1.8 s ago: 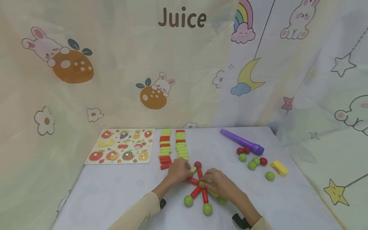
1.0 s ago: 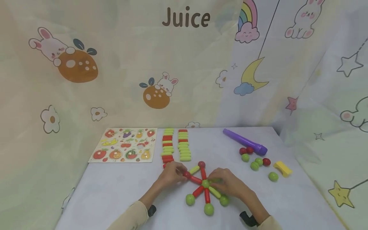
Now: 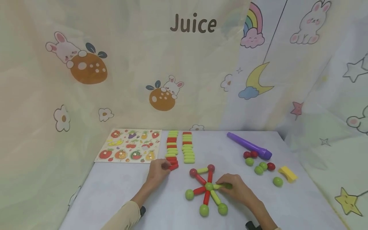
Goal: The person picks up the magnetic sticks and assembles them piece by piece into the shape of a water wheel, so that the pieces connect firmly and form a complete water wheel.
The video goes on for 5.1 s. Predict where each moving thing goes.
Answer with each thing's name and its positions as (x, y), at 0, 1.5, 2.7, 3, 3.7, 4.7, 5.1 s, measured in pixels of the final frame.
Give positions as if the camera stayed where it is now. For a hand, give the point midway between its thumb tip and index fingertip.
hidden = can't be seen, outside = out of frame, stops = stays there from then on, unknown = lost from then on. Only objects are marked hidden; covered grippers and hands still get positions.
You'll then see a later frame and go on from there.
red magnetic stick: (174, 167) (193, 182) (194, 177) (201, 167) stops
red magnetic stick: (173, 162) (173, 162) (173, 162) (173, 162) (173, 163) (182, 175) (187, 178)
left hand: (172, 169) (195, 191) (193, 185) (191, 178) (177, 165) (181, 178) (188, 183)
right hand: (219, 189) (218, 188) (218, 189) (218, 191) (225, 176) (225, 182) (226, 182)

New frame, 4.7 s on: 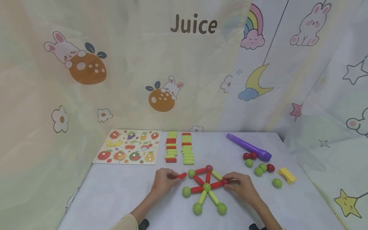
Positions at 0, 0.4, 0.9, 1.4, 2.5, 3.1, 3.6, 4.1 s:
red magnetic stick: (182, 176) (187, 180) (191, 182) (190, 181) (203, 164) stops
green magnetic stick: (189, 162) (189, 162) (189, 162) (189, 162) (189, 162) (190, 162) (183, 168) (185, 176)
left hand: (181, 180) (188, 184) (193, 190) (194, 193) (187, 167) (187, 165) (180, 175) (186, 181)
right hand: (225, 183) (225, 184) (225, 183) (226, 184) (228, 191) (227, 175) (222, 178) (222, 179)

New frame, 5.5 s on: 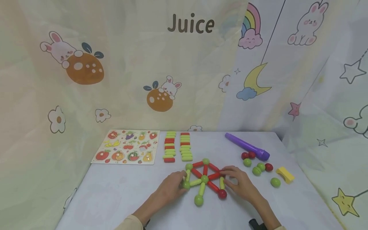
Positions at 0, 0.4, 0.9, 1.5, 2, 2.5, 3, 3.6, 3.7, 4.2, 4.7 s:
green magnetic stick: (187, 176) (200, 162) stops
green magnetic stick: (186, 159) (186, 159) (186, 159) (189, 159) (186, 169) (189, 170) (190, 171) (189, 170) (189, 170) (186, 172) (185, 172)
left hand: (189, 185) (187, 176) (189, 166) (185, 163) (186, 173) (192, 174) (193, 179) (193, 178) (193, 178) (190, 180) (189, 180)
right hand: (223, 179) (227, 182) (231, 190) (229, 197) (224, 194) (222, 194) (222, 193) (225, 179) (225, 178) (221, 177) (222, 176)

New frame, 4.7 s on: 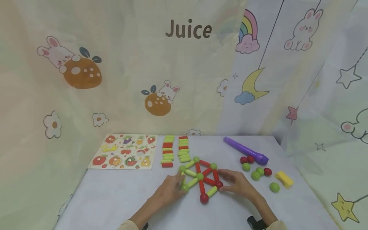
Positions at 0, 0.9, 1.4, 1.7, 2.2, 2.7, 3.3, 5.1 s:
green magnetic stick: (185, 160) (187, 158) (192, 175) (195, 191) (197, 195) (198, 196) (200, 198) (196, 198)
left hand: (187, 185) (186, 160) (193, 176) (195, 190) (197, 196) (199, 199) (202, 202) (191, 162)
right hand: (220, 181) (221, 188) (220, 188) (220, 188) (220, 188) (221, 188) (223, 191) (223, 191)

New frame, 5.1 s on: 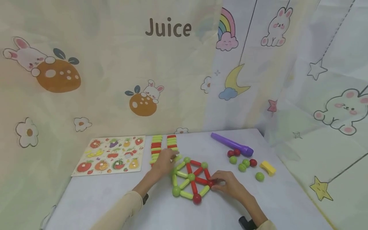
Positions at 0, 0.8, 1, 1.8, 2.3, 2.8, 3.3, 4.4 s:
green magnetic stick: (177, 158) (191, 173) stops
green magnetic ball: (259, 176) (259, 176) (259, 176) (260, 175) (258, 174) (201, 165) (193, 167) (191, 167)
left hand: (180, 160) (194, 175) (194, 174) (194, 175) (194, 175) (194, 174) (181, 169) (170, 154)
right hand: (212, 186) (210, 185) (211, 184) (259, 174) (256, 174) (204, 168) (194, 168) (202, 169)

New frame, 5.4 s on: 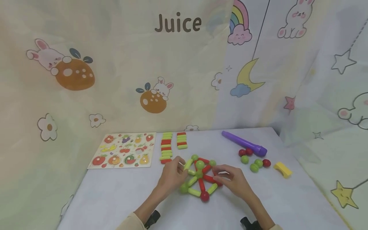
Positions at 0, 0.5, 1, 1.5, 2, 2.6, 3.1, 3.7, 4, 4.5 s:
green magnetic stick: (188, 165) (198, 171) (202, 172) (199, 168) stops
red magnetic stick: (166, 162) (166, 162) (166, 162) (166, 162) (166, 162) (165, 161) (167, 165) (196, 179) stops
left hand: (188, 170) (199, 179) (204, 181) (191, 189) (185, 182) (166, 164) (167, 167) (197, 184) (198, 186) (195, 183)
right hand: (215, 175) (209, 169) (205, 169) (218, 172) (220, 185) (218, 188) (217, 187) (217, 185) (217, 185) (227, 176)

